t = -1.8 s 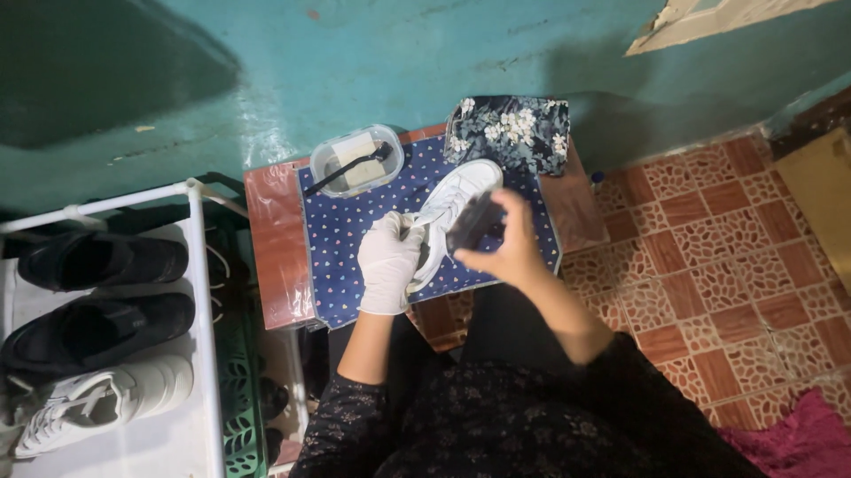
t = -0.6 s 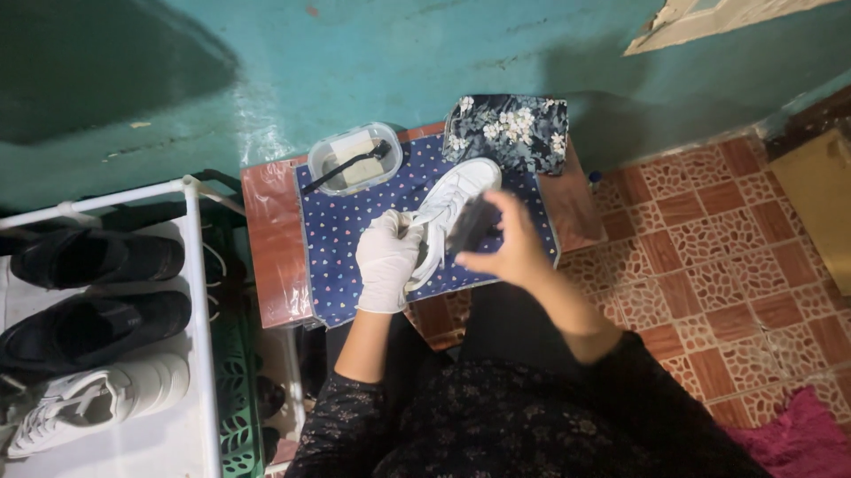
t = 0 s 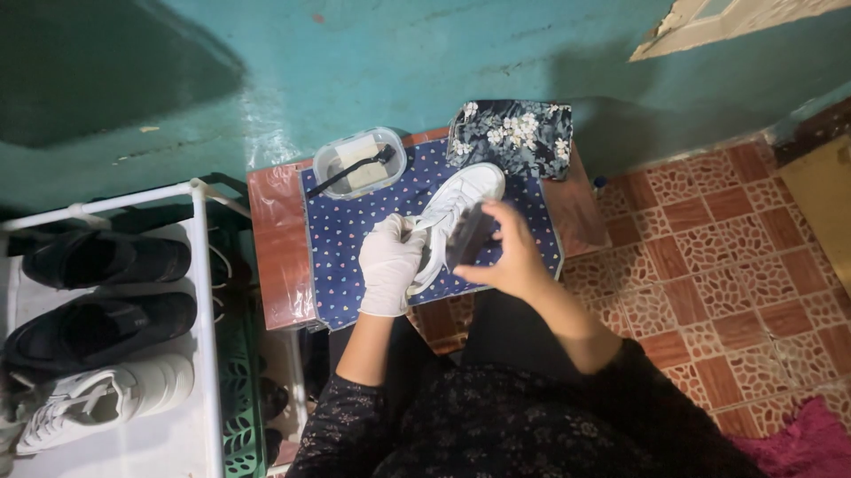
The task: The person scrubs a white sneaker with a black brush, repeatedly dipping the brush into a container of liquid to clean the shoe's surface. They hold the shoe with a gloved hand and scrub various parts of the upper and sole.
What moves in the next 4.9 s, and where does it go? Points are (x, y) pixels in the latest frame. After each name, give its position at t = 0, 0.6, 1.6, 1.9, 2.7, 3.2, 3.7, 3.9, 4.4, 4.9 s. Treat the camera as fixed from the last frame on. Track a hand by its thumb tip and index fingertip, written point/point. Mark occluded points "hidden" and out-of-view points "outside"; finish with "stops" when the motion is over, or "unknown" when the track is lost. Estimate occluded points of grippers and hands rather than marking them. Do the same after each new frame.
black block scrub brush: (471, 238) (475, 229) (487, 218) (490, 221) (479, 206) (472, 207) (469, 208) (454, 222) (454, 226) (466, 211)
right hand: (456, 266)/(490, 199) (459, 264)/(493, 201) (461, 250)/(507, 192) (463, 251)/(511, 192) (458, 233)/(505, 173) (448, 233)/(491, 168) (445, 234)/(488, 170) (434, 258)/(467, 183) (440, 263)/(470, 187) (453, 248)/(495, 176)

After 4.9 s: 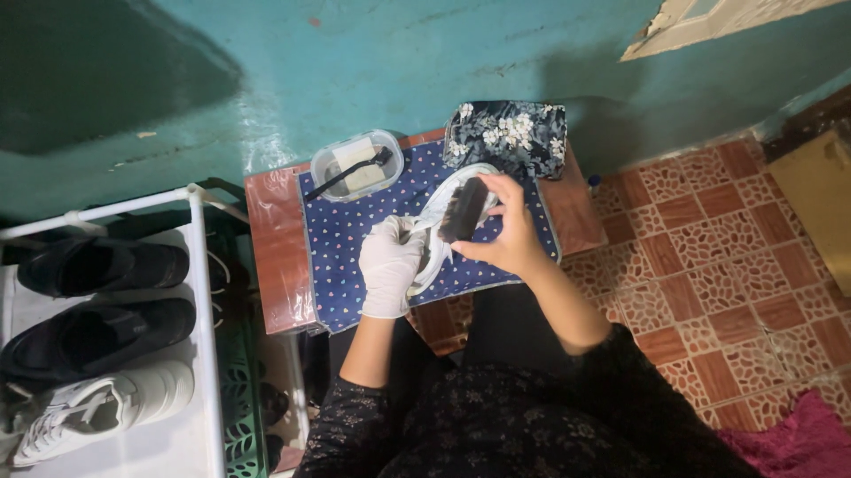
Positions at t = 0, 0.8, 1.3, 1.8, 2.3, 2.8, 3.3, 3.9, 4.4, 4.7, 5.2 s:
black block scrub brush: (464, 211) (457, 235) (449, 247) (476, 219) (456, 249) (450, 239) (459, 236) (456, 264) (455, 238) (455, 240) (446, 269)
right hand: (452, 247)/(491, 176) (453, 275)/(473, 197) (451, 288)/(446, 216) (467, 261)/(498, 185) (454, 286)/(462, 210) (447, 281)/(459, 203) (455, 276)/(477, 202) (451, 304)/(465, 235) (447, 277)/(473, 212) (448, 281)/(471, 214) (449, 310)/(457, 242)

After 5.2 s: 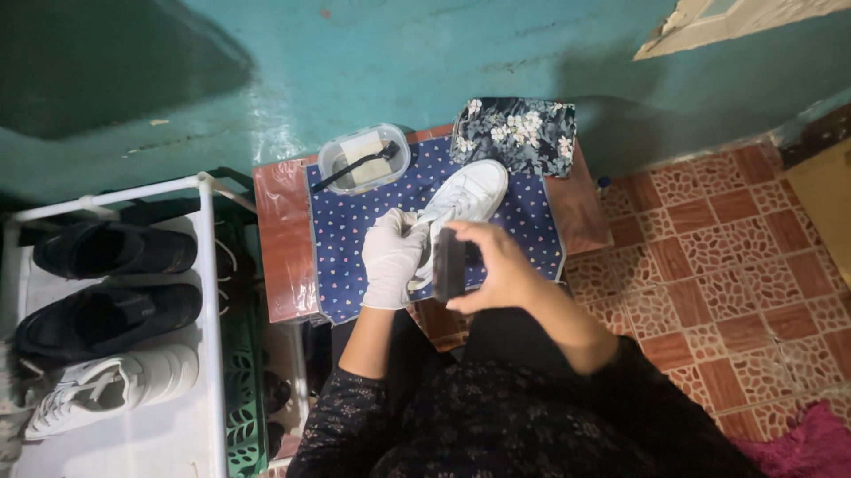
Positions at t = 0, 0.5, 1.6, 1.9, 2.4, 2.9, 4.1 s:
black block scrub brush: (448, 264) (454, 251) (495, 224) (493, 210) (454, 225) (475, 196) (454, 219)
left hand: (423, 226)/(416, 226) (422, 227)/(415, 226) (442, 258)/(411, 223) (435, 262)/(415, 236) (436, 262)/(407, 224) (451, 260)/(433, 239) (440, 251)/(420, 227)
right hand: (450, 305)/(460, 238) (446, 294)/(467, 227) (483, 255)/(537, 203) (467, 239)/(515, 191) (441, 263)/(480, 201) (454, 227)/(497, 163) (438, 249)/(462, 186)

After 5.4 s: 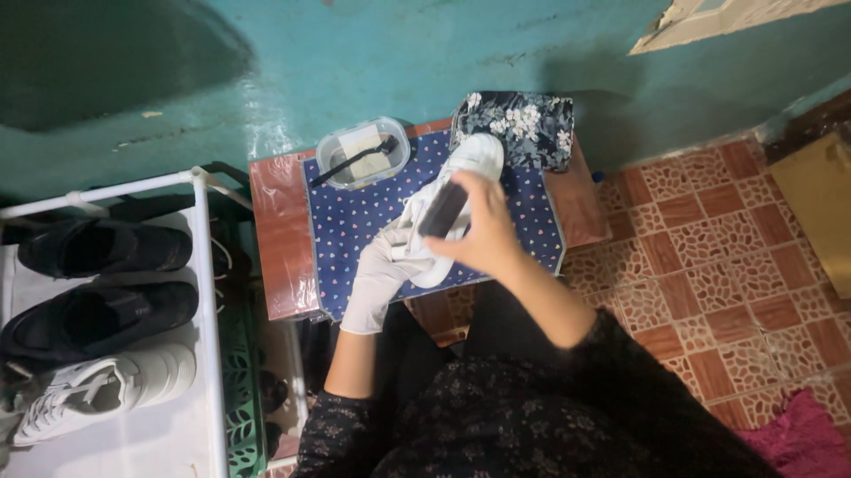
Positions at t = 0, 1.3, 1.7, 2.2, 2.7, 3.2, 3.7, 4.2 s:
black block scrub brush: (443, 210) (451, 233) (458, 216) (442, 241) (466, 200) (467, 200) (459, 209) (462, 200)
left hand: (438, 255)/(420, 232) (425, 257)/(406, 225) (444, 286)/(376, 224) (448, 285)/(375, 226) (445, 283)/(370, 222) (446, 285)/(372, 223) (442, 286)/(369, 226) (440, 284)/(368, 226)
right hand: (428, 244)/(454, 179) (438, 266)/(459, 207) (441, 243)/(472, 188) (432, 277)/(446, 216) (445, 228)/(479, 172) (449, 225)/(480, 170) (440, 237)/(467, 182) (444, 228)/(469, 172)

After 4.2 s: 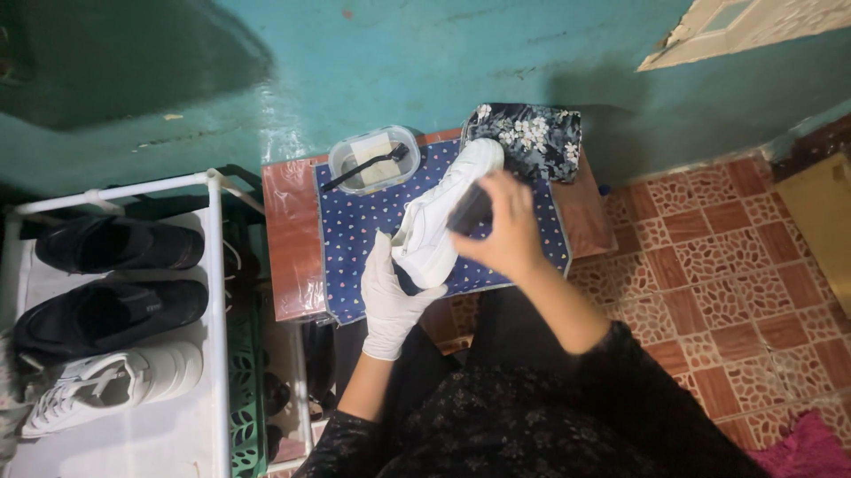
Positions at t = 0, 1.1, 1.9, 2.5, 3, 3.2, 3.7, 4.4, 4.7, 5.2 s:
black block scrub brush: (471, 208) (445, 247) (455, 235) (448, 225) (438, 240) (459, 201) (468, 195) (465, 199) (474, 197) (442, 244)
left hand: (446, 291)/(378, 232) (447, 286)/(378, 235) (447, 290)/(379, 233) (447, 289)/(379, 233) (448, 287)/(383, 234) (448, 290)/(383, 233) (451, 291)/(397, 240) (449, 290)/(397, 240) (449, 293)/(400, 239) (446, 277)/(392, 241)
right hand: (453, 236)/(479, 182) (429, 273)/(452, 217) (438, 262)/(460, 206) (440, 260)/(460, 200) (429, 277)/(442, 213) (446, 237)/(473, 173) (448, 226)/(487, 159) (445, 226)/(482, 167) (455, 228)/(493, 166) (426, 279)/(448, 210)

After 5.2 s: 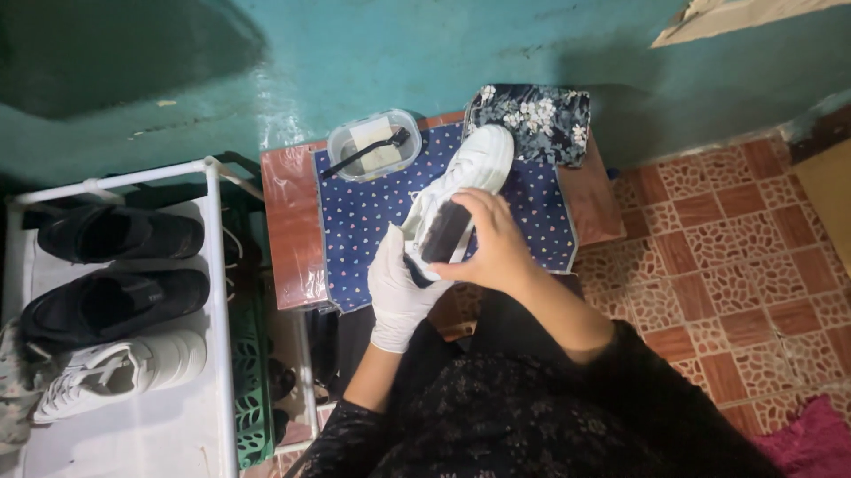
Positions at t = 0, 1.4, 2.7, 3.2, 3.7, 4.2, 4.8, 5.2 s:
black block scrub brush: (445, 232) (468, 217) (474, 209) (465, 219) (462, 199) (477, 178) (466, 196) (467, 203)
right hand: (429, 268)/(452, 197) (454, 247)/(481, 191) (459, 237)/(490, 177) (453, 255)/(474, 190) (443, 226)/(482, 165) (454, 206)/(497, 147) (450, 224)/(484, 166) (444, 226)/(477, 172)

